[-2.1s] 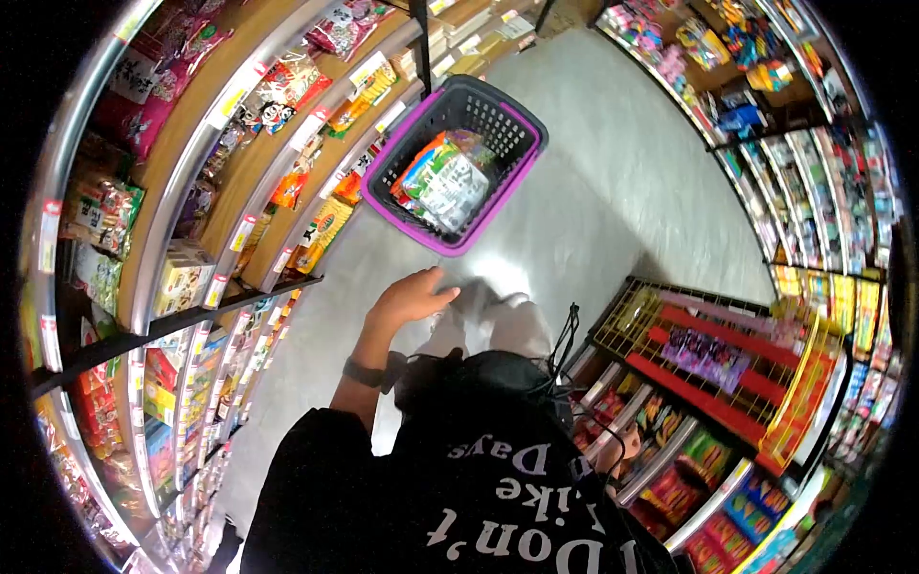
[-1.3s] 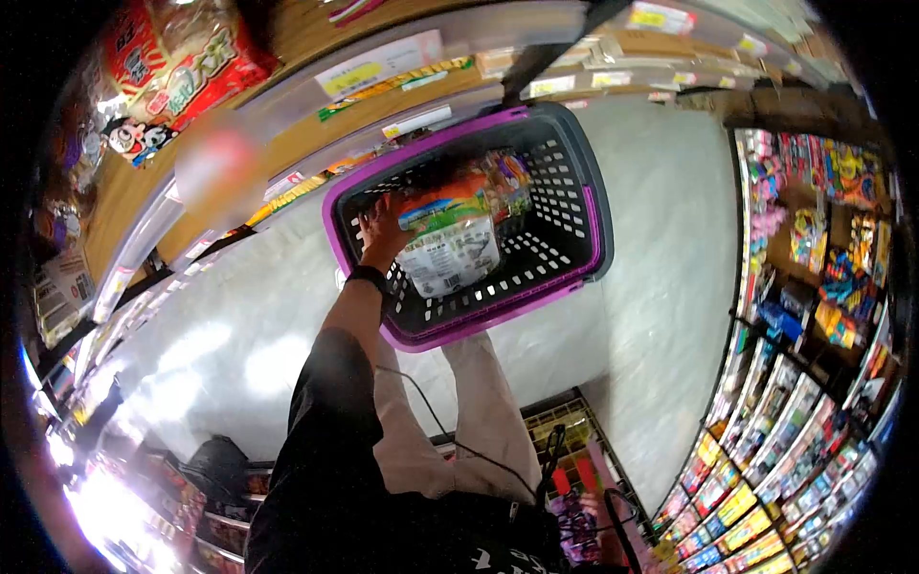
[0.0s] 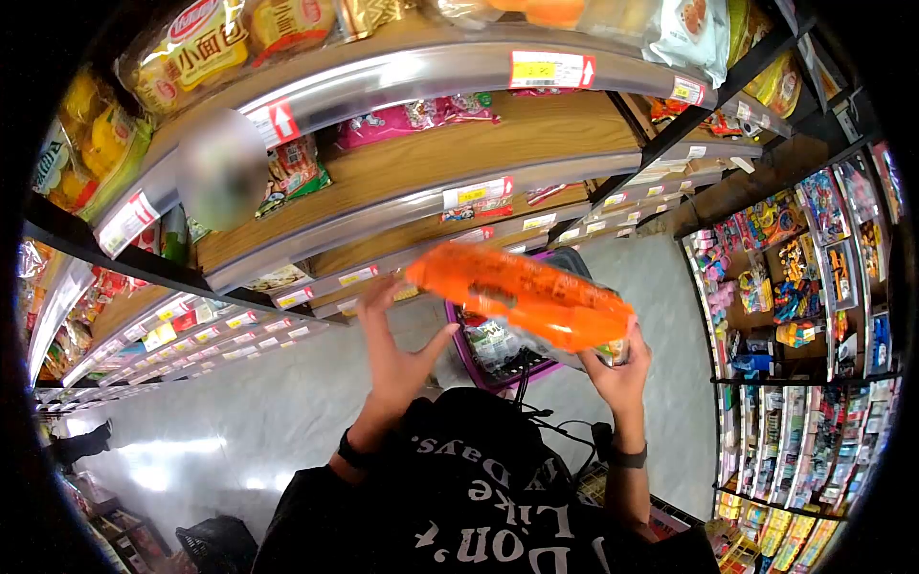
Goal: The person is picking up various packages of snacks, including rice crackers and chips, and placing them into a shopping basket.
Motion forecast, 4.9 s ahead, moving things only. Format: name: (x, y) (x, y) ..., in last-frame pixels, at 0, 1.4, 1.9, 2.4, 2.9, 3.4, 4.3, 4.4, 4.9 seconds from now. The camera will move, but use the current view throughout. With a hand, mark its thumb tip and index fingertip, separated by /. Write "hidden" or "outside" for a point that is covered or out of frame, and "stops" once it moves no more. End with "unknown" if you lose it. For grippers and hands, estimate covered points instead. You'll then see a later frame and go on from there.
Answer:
white and green rice cracker pack: (520, 304) (510, 371) (515, 350) (495, 329) (408, 294) (345, 268) (349, 261) (356, 258) hidden
left hand: (448, 322)/(396, 279) (424, 324)/(455, 322) (473, 346)/(476, 349) (463, 342)/(449, 331) (374, 322)/(354, 310) (341, 311)/(314, 304) (334, 303)/(312, 294) (340, 309)/(323, 300) (438, 362)/(425, 349)
right hand: (582, 345)/(601, 322) (560, 332)/(554, 330) (541, 325)/(542, 328) (514, 339)/(516, 330) (428, 310)/(431, 291) (355, 272)/(359, 261) (345, 275)/(349, 254) (351, 278)/(354, 256) (486, 328)/(477, 310)

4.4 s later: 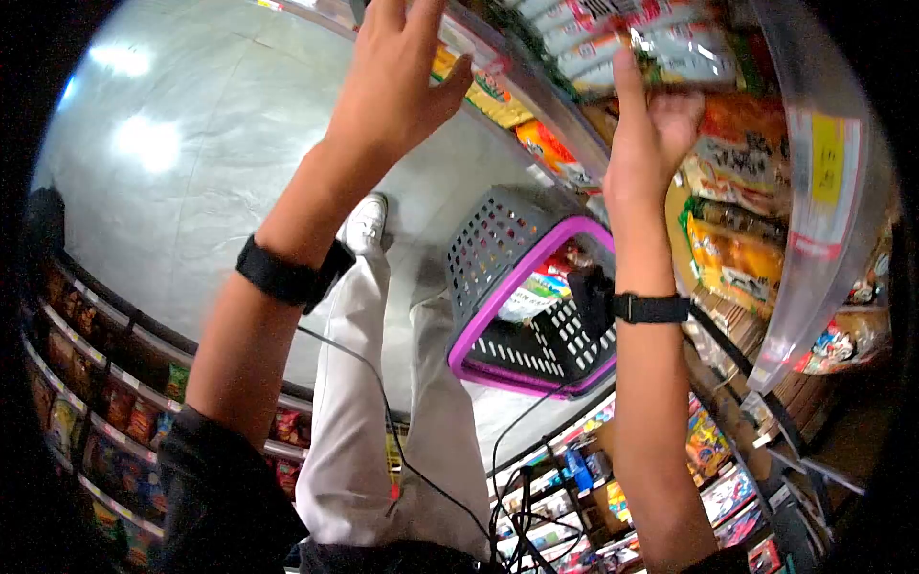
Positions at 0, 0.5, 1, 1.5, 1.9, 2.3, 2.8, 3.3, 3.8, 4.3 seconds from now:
red-orange snow cracker pack: (538, 291) (538, 291) (560, 353) (672, 558) outside (742, 570) outside outside outside outside
left hand: (462, 40)/outside (460, 308)/(467, 267) (523, 340)/(529, 311) (651, 510)/(637, 470) outside/(672, 550) outside outside outside outside outside
right hand: (625, 53)/(667, 41) (539, 303)/(560, 277) (567, 359)/(570, 347) outside outside outside outside/(732, 562) outside/(721, 557) (696, 571)/(698, 549) (691, 569)/(693, 547)

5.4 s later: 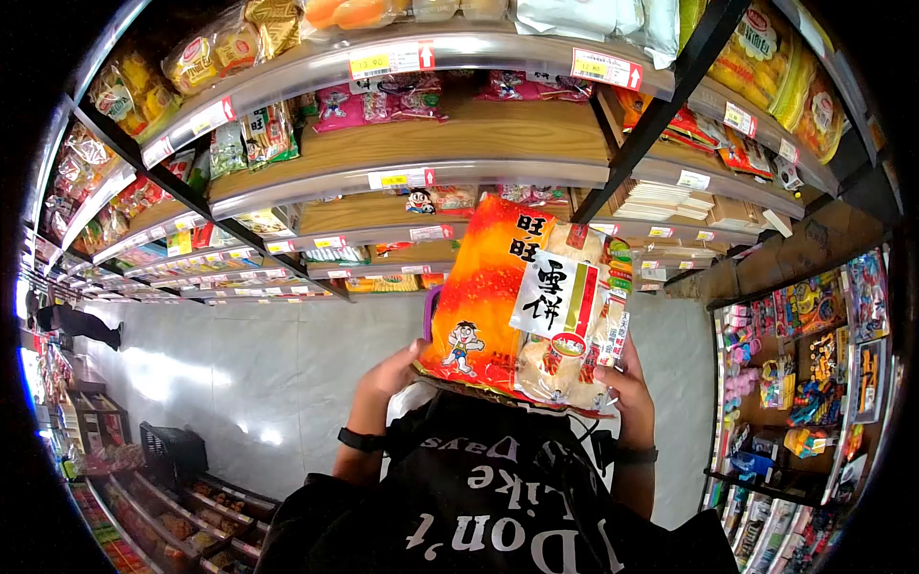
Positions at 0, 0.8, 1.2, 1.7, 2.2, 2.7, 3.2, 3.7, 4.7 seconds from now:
red-orange snow cracker pack: (528, 304) (493, 358) (440, 348) (413, 268) (404, 235) (401, 248) stops
yellow rice cracker pack: hidden hidden hidden (463, 332) (463, 332) (463, 332) (470, 335) (479, 338) (483, 273)
left hand: (413, 335)/(446, 342) (419, 381)/(429, 384) (410, 374)/(416, 363) (392, 304)/(389, 292) (377, 248)/(373, 235) (379, 273)/(365, 260) (417, 354)/(412, 339) (422, 338)/(420, 332) (469, 291)/(476, 289)
right hand: (595, 367)/(607, 310) (569, 363)/(564, 345) (498, 363)/(496, 331) (439, 296)/(445, 271) (421, 239)/(429, 226) (438, 262)/(450, 251) (469, 335)/(474, 313) (488, 341)/(485, 334) (519, 281)/(523, 282)

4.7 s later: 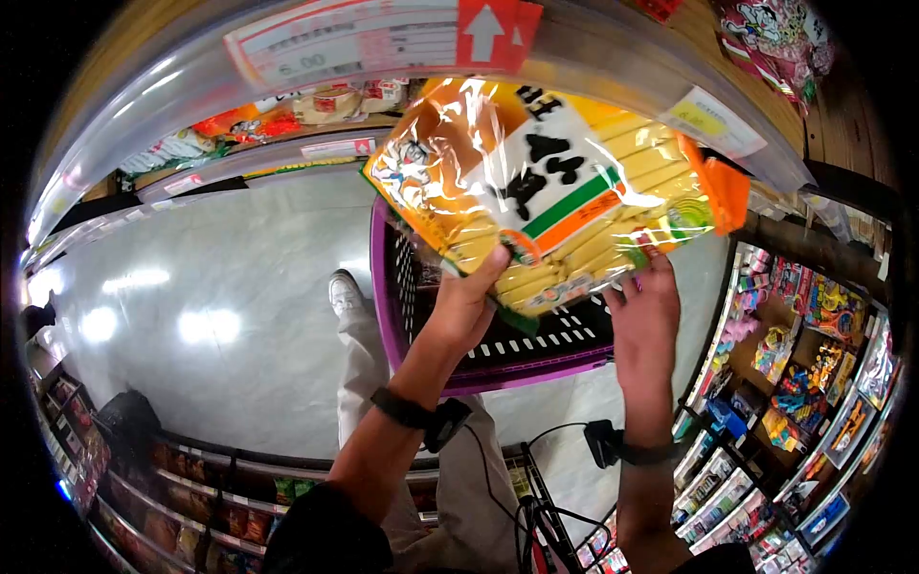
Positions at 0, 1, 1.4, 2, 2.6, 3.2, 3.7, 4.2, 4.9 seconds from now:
yellow rice cracker pack: (546, 194) (562, 98) (551, 113) (551, 113) (551, 113) (551, 113) hidden hidden hidden
clear snow cracker bag with red label: (509, 238) (509, 238) (509, 238) (508, 238) (420, 309) (405, 329) (323, 531) (83, 479) hidden
dorayaki pack with purple label: (442, 236) (442, 236) (442, 236) (442, 236) (442, 236) (459, 257) (621, 511) hidden hidden
left hand: (498, 243)/(509, 225) (529, 115)/(524, 136) (448, 212)/(450, 237) (409, 268)/(408, 274) (431, 335)/(429, 301) (398, 354)/(400, 324) (273, 571)/(276, 498) unknown
right hand: (655, 259)/(638, 236) (609, 115)/(661, 93) (538, 227)/(563, 203) (490, 261)/(517, 249) (496, 268)/(493, 268) (462, 266)/(466, 254) outside/(656, 485) unknown

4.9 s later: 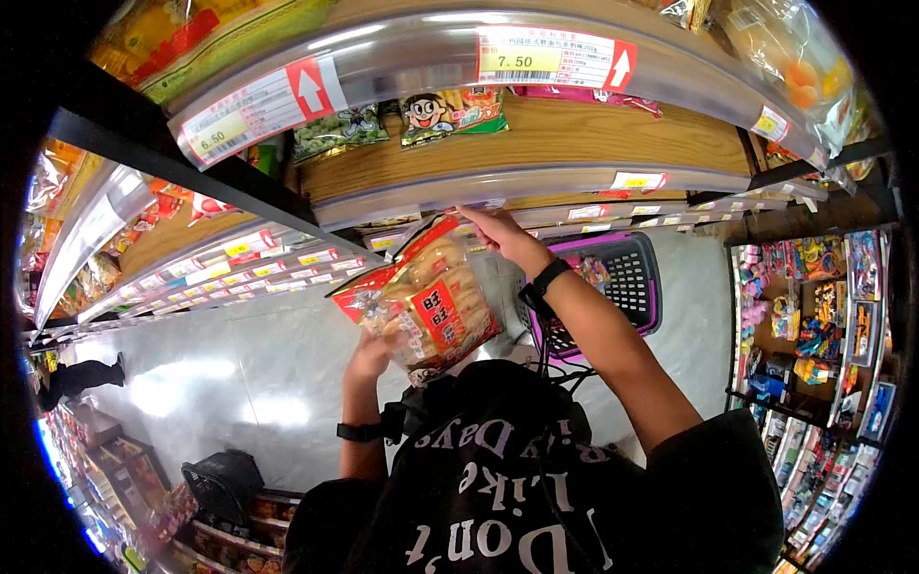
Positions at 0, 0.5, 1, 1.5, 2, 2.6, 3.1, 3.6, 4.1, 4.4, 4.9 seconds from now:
clear snow cracker bag with red label: (421, 298) (484, 278) (610, 225) (620, 205) hidden hidden (638, 167) stops
gray shopping basket with purple rim: (596, 291) (596, 291) (596, 291) (596, 291) (596, 291) (596, 291) (596, 291) (596, 291) (586, 297) (570, 304) (564, 313)
left hand: (399, 335)/(401, 297) (461, 296)/(467, 269) (589, 236)/(585, 215) (593, 201)/(587, 182) (579, 205)/(575, 181) (581, 203)/(573, 187) (562, 256)/(550, 237) (512, 351)/(505, 342) (520, 330)/(509, 321) (541, 319)/(518, 306) (535, 315)/(521, 302)
right hand: (459, 205)/(476, 223) (552, 228)/(529, 243) (624, 241)/(621, 220) (648, 190)/(648, 178) (628, 193)/(634, 169) (632, 190)/(647, 174) (616, 235)/(645, 211) (570, 363)/(578, 341) (537, 346)/(547, 334) (556, 331)/(556, 333) (548, 295)/(549, 300)

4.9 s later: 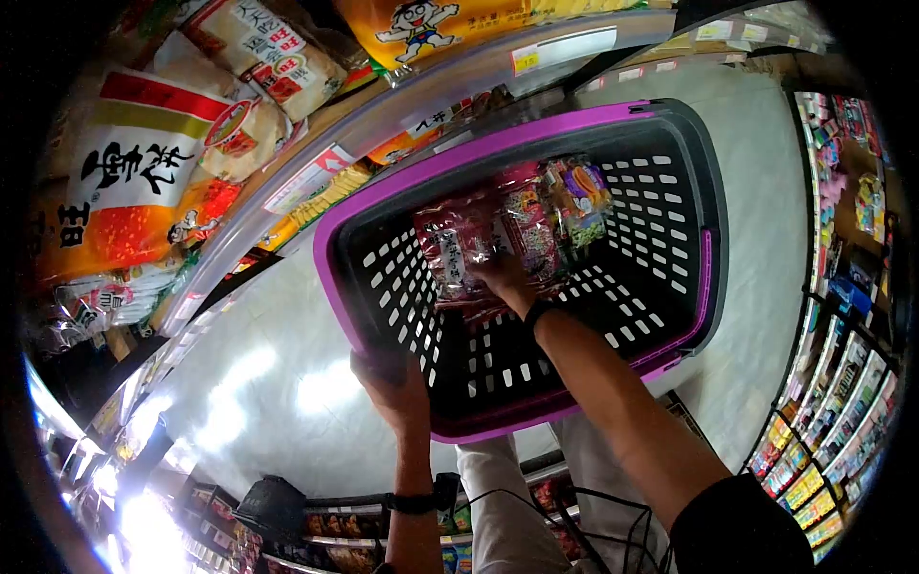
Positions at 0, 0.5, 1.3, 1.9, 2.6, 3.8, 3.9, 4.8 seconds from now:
pink black-rice cracker bag: (488, 244) (574, 313) hidden hidden hidden hidden hidden hidden
dorayaki pack with purple label: (579, 201) (579, 201) (579, 201) (542, 210) (503, 263) hidden hidden hidden
left hand: (405, 355)/(362, 342) (505, 371)/(449, 315) unknown
right hand: (463, 264)/(480, 261) (627, 347)/(629, 283) unknown

